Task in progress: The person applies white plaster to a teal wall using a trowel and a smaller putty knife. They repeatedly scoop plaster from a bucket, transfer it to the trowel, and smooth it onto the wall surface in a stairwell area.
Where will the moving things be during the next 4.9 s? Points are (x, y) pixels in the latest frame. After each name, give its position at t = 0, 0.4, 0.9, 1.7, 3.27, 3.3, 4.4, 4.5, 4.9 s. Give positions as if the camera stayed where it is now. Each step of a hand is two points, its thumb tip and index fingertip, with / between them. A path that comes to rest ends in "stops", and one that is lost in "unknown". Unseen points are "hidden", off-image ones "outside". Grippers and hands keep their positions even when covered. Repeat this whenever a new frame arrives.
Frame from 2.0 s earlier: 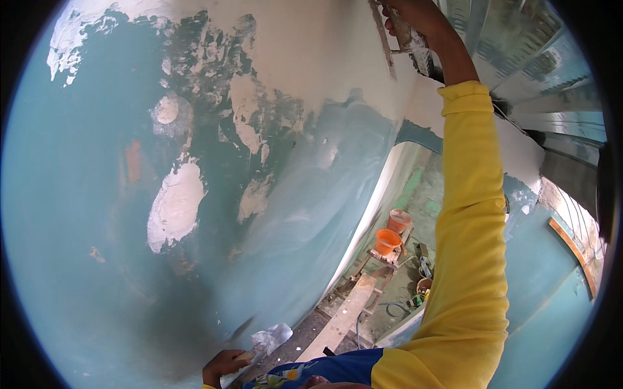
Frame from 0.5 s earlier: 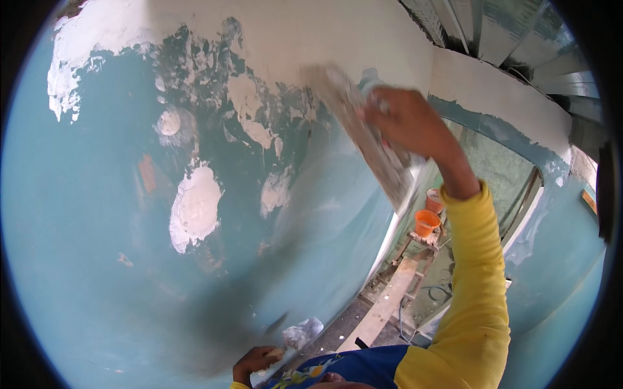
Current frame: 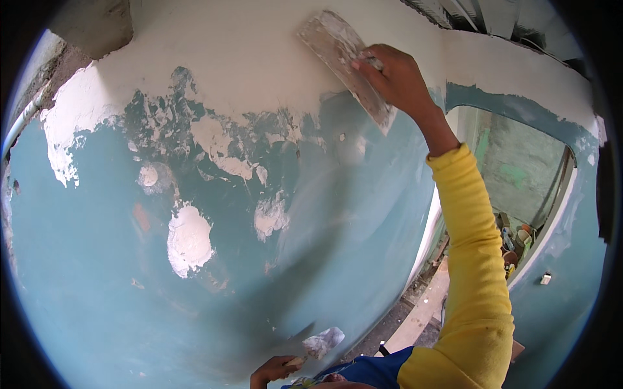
large rectangular plastering trowel: (348, 70) (353, 74) (341, 50) (360, 56) (359, 103) (360, 107) (344, 106) (344, 123) (379, 196)
small wooden-handled scoop trowel (putty knife): (314, 349) (324, 344) (331, 343) (326, 347) stops
left hand: (299, 367)/(300, 362) (309, 363)/(308, 358) (316, 359)/(317, 354) (311, 362)/(311, 358) (305, 364)/(306, 359) (306, 363)/(306, 358) (312, 361)/(312, 356) (312, 361)/(311, 357) (308, 361)/(305, 356)
right hand: (359, 65)/(365, 56) (360, 68)/(365, 59) (331, 23)/(345, 26) (341, 30)/(353, 33) (362, 79)/(373, 82) (361, 84)/(372, 87) (357, 90)/(366, 91) (356, 113)/(366, 114) (387, 190)/(391, 191)

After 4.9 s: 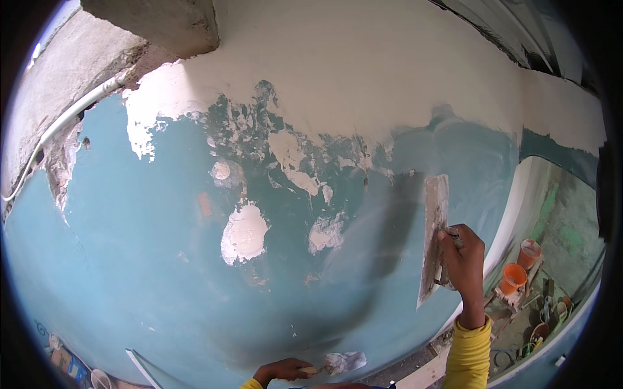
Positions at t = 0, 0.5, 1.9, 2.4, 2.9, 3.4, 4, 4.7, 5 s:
large rectangular plastering trowel: (433, 238) (453, 264) (448, 291) (465, 295) (466, 265) (483, 207) (323, 69) (272, 51) (283, 44)
small wooden-handled scoop trowel (putty knife): (336, 366) (359, 337) (428, 309) (407, 243) (400, 227) (375, 242) (322, 299) (275, 308) (278, 308)
left hand: (312, 375)/(312, 370) (326, 363)/(333, 356) (398, 324)/(410, 332) (393, 290)/(393, 273) (385, 279)/(385, 261) (354, 308)/(358, 284) (289, 353)/(302, 335) (252, 362)/(262, 339) (254, 362)/(265, 340)
right hand: (443, 235)/(446, 236) (462, 261)/(461, 256) (449, 295)/(446, 300) (469, 297)/(474, 289) (461, 277)/(463, 256) (478, 222)/(484, 199) (318, 8)/(316, 39) outside/(269, 12) (278, 9)/(286, 5)

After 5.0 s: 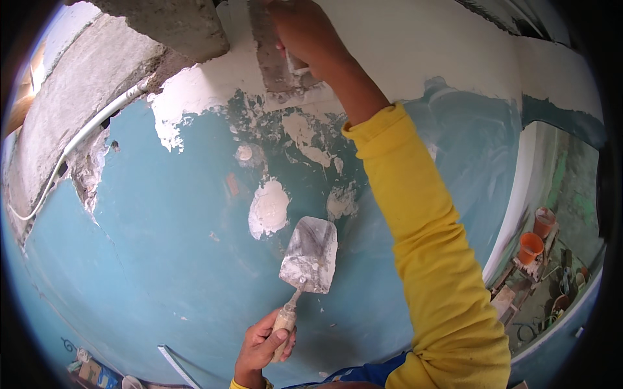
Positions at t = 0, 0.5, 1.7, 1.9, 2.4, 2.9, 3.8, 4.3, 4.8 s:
large rectangular plastering trowel: (282, 41) (276, 49) (305, 70) (293, 45) (291, 89) (283, 74) (310, 186) (300, 44) (308, 92)
small wooden-handled scoop trowel (putty knife): (304, 277) (302, 280) (308, 284) (307, 284) (306, 284) (298, 287) (302, 294) (300, 294) (296, 296)
right hand: (274, 12)/(280, 7) outside/(263, 13) (295, 19)/(298, 44) outside/(271, 13) (268, 45)/(282, 66) (264, 15)/(271, 41) (314, 165)/(319, 170) outside/(283, 7) (282, 37)/(290, 62)

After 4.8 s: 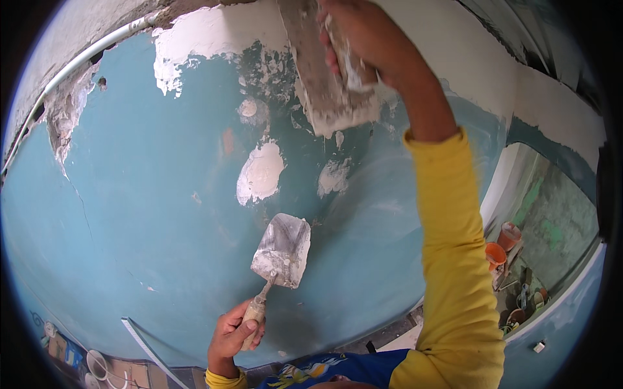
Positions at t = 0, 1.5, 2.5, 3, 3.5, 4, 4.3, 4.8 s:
large rectangular plastering trowel: (331, 60) (367, 22) (371, 31) (349, 58) (336, 117) (315, 132) (273, 96) (281, 55)
right hand: (322, 1)/(319, 27) outside outside outside/(340, 22) (348, 81)/(347, 102) (319, 87)/(324, 103) (294, 98)/(299, 80) (306, 51)/(296, 20)

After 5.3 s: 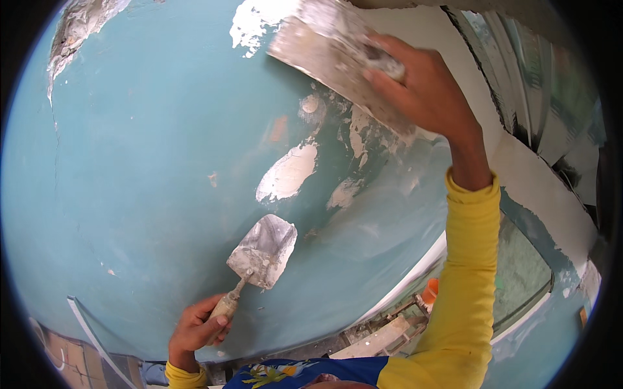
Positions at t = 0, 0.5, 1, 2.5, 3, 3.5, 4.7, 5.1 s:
large rectangular plastering trowel: (346, 66) (366, 71) (399, 98) (386, 62) (384, 83) (381, 165) (390, 170) (405, 153)
small wooden-handled scoop trowel (putty knife): (252, 268) (250, 270) (247, 268) (235, 266) (234, 268) (236, 270) (256, 279) (256, 276)
left hand: (225, 319)/(232, 300) (224, 318)/(231, 300) (222, 318)/(229, 298) (211, 313)/(217, 295) (207, 313)/(215, 295) (208, 313)/(217, 296) (221, 320)/(233, 302) (223, 317)/(234, 301)
right hand: (379, 77)/(378, 46) (391, 74)/(388, 46) (413, 98)/(420, 73) (403, 19)/(401, 16) (406, 37)/(407, 42) (407, 138)/(401, 133) (403, 159)/(400, 150) (419, 142)/(417, 132)

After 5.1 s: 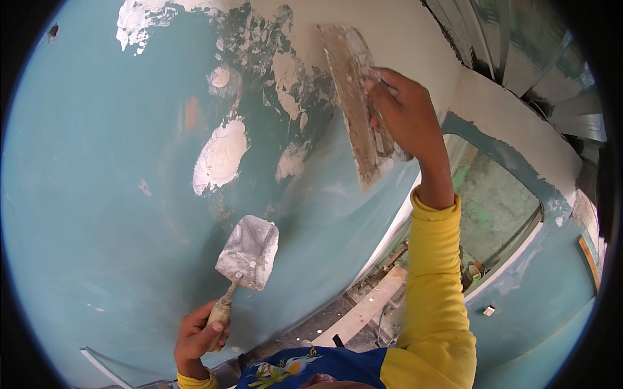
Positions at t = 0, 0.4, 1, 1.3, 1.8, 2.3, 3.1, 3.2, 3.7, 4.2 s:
large rectangular plastering trowel: (360, 105) (324, 67) (226, 35) (280, 32) (351, 73) (322, 52) (387, 104) (370, 87) (312, 83) (311, 58)
small wooden-handled scoop trowel (putty knife): (239, 271) (240, 272) (238, 271) (237, 271) (243, 269) (248, 266) (259, 262) (263, 260) (255, 263) (261, 263)
left hand: (220, 324)/(227, 304) (221, 326)/(226, 303) (222, 325)/(227, 303) (221, 325)/(225, 302) (224, 324)/(229, 304) (231, 321)/(234, 300) (239, 314)/(243, 294) (243, 314)/(247, 294) (237, 316)/(241, 296) (240, 318)/(246, 296)
right hand: (374, 89)/(369, 80) (341, 49)/(338, 35) (252, 19)/(234, 3) (313, 26)/(302, 13) (370, 71)/(362, 57) (348, 56)/(341, 43) (399, 107)/(397, 94) (385, 98)/(383, 82) (338, 92)/(326, 75) (344, 63)/(333, 46)

